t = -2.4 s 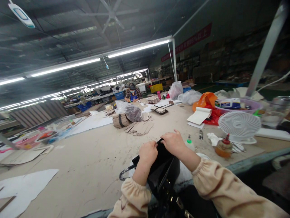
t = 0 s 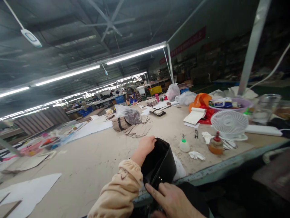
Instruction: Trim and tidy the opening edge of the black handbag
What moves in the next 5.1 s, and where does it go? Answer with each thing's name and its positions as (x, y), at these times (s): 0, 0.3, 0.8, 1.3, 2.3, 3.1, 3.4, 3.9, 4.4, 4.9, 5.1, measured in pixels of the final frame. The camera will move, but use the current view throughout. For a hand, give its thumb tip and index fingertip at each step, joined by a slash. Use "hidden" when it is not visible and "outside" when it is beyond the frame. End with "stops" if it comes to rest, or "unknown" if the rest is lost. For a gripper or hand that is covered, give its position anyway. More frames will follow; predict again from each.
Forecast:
black handbag: (159, 165) (156, 166) (156, 175) (156, 168) (155, 171) (155, 169) stops
right hand: (155, 214)/(147, 187) (172, 187)/(156, 176) (170, 174)/(171, 154) (170, 156)/(170, 150) (165, 155)/(164, 151) (161, 151)/(161, 151) (160, 151)/(163, 154) (161, 150)/(161, 151) (157, 148)/(159, 150) (159, 147)/(162, 151) (159, 148)/(162, 152)

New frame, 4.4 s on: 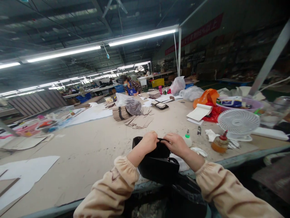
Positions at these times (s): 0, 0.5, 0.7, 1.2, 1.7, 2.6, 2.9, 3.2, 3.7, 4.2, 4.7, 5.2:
left hand: (158, 140)/(157, 142) (156, 142)/(155, 142) (155, 140)/(153, 141) (155, 139)/(153, 141) (154, 139)/(152, 140) (150, 136)/(148, 138) (149, 136)/(147, 137) (149, 135)/(147, 136) (149, 136)/(147, 137) (148, 136)/(147, 138) (151, 141)/(150, 143) (146, 141)/(147, 135)
right hand: (162, 141)/(163, 143) (163, 140)/(166, 145) (163, 141)/(167, 145) (163, 141)/(166, 144) (158, 140)/(158, 143) (158, 138)/(162, 142) (157, 138)/(160, 140) (157, 136)/(157, 134) (153, 136)/(157, 140) (158, 138)/(158, 139) (159, 146)/(159, 144) (154, 139)/(154, 141)

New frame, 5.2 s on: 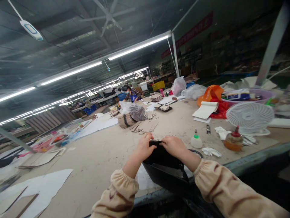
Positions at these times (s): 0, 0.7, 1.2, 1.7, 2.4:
left hand: (154, 147)/(154, 140) (153, 145)/(149, 145) (153, 149)/(150, 146) (153, 144)/(151, 146) (152, 141)/(149, 144)

